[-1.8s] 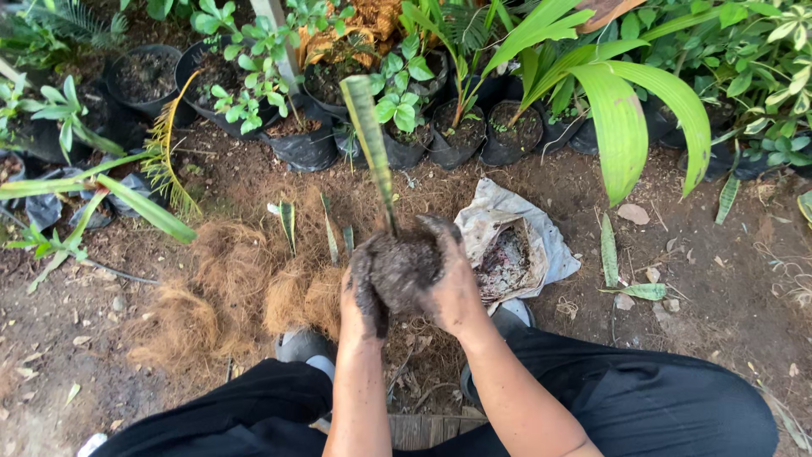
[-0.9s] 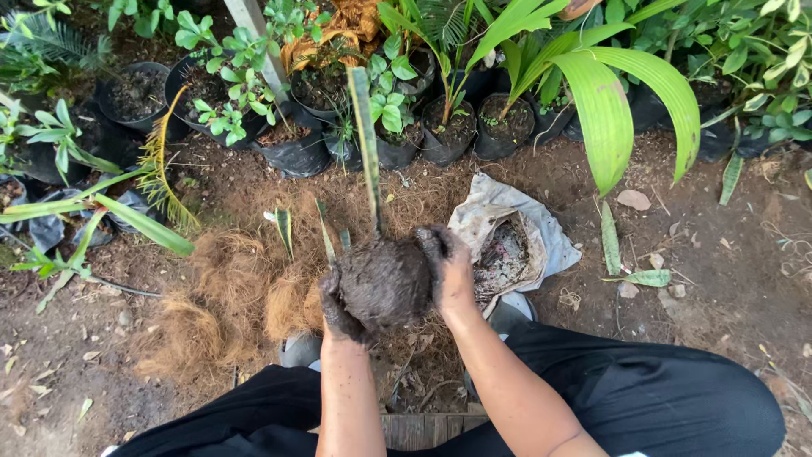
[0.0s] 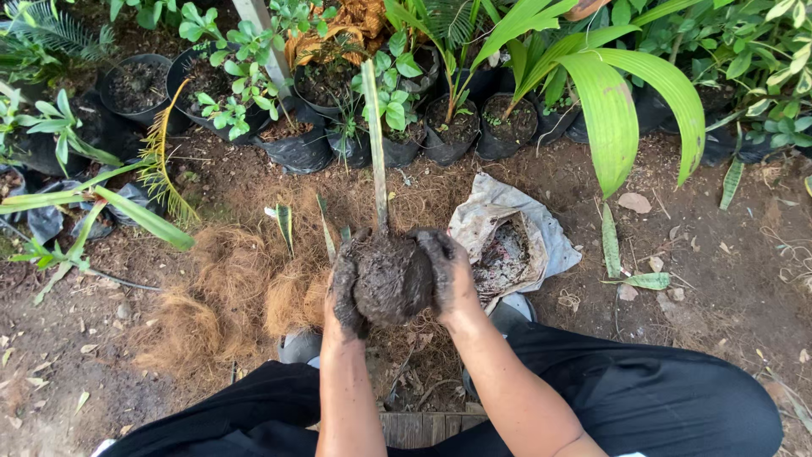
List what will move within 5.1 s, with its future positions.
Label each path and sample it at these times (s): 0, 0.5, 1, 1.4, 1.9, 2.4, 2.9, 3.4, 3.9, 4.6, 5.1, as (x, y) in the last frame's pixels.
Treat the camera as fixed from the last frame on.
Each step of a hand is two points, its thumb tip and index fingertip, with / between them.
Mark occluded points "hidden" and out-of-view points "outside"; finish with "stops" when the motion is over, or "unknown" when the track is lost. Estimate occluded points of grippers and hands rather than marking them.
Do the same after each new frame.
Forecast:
mud ball with snake plant leaf: (391, 277) (406, 274) (403, 263) (396, 273) (397, 275) (378, 286) (367, 285) (400, 273) (398, 285) (431, 267) (398, 271)
left hand: (345, 253)/(361, 239) (361, 257)/(371, 241) (327, 253)/(337, 238) (356, 252)/(367, 241) (355, 254)/(358, 234) (327, 275)/(359, 260) (309, 264)/(339, 255) (335, 268)/(362, 231) (349, 259)/(358, 245) (390, 262)/(367, 230) (356, 250)/(367, 238)
right hand: (443, 241)/(425, 240) (440, 229)/(421, 224) (429, 243)/(420, 232) (446, 238)/(433, 229) (397, 276)/(399, 242) (416, 255)/(399, 231) (421, 239)/(409, 219) (389, 296)/(404, 244) (430, 298)/(400, 237) (420, 235)/(400, 239) (446, 237)/(421, 226)

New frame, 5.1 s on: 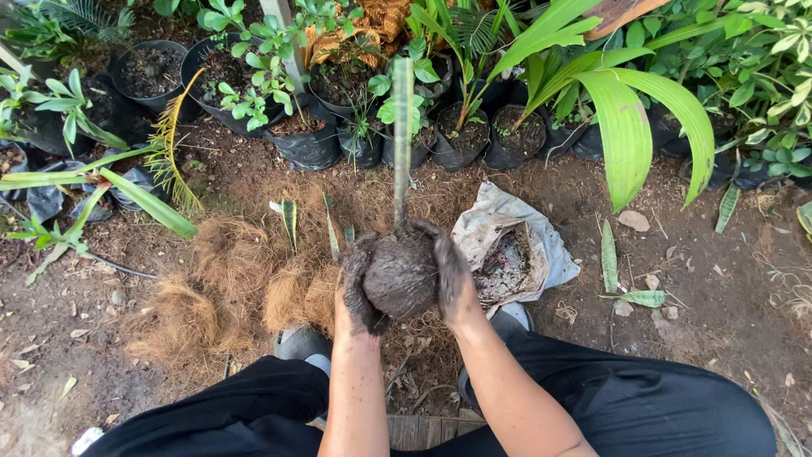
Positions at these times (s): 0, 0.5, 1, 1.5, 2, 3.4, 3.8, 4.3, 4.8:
left hand: (361, 249)/(372, 238) (363, 261)/(367, 234) (362, 253)/(376, 237) (358, 253)/(355, 232) (349, 263)/(388, 234) (372, 265)/(367, 240) (356, 262)/(355, 241) (368, 260)/(383, 234) (358, 254)/(373, 248)
right hand: (451, 242)/(426, 230) (442, 237)/(422, 238) (456, 236)/(442, 229) (442, 248)/(423, 232) (456, 248)/(446, 237) (457, 270)/(417, 230) (433, 249)/(422, 236) (455, 237)/(436, 240) (431, 249)/(421, 225)

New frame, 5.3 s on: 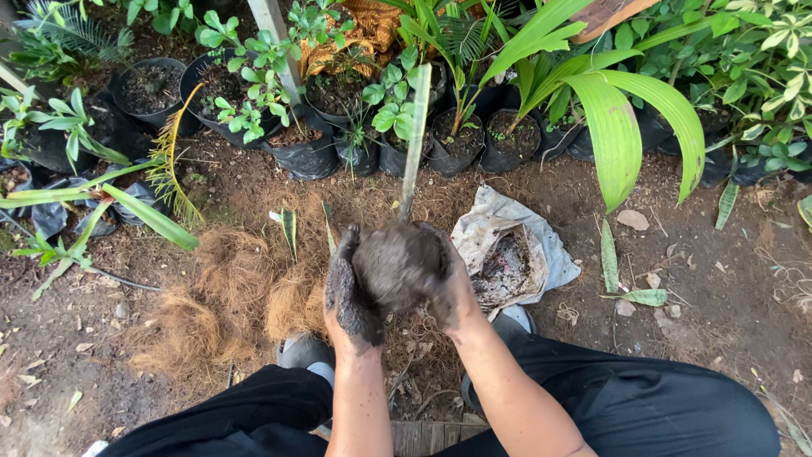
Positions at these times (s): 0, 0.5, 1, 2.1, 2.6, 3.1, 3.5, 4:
mud ball with snake plant leaf: (398, 264) (395, 278) (396, 275) (399, 273) (412, 277) (408, 268) (425, 258) (399, 280)
left hand: (342, 262)/(352, 235) (343, 262)/(367, 243) (347, 270)/(345, 255) (353, 270)/(352, 252) (371, 269)/(390, 241) (357, 265)/(352, 253) (390, 265)/(371, 235) (363, 277)/(367, 244)
right hand: (420, 267)/(405, 233) (462, 254)/(430, 246) (422, 259)/(399, 232) (412, 262)/(412, 229) (456, 255)/(429, 244) (456, 249)/(431, 213) (446, 242)/(408, 225) (458, 258)/(441, 244)

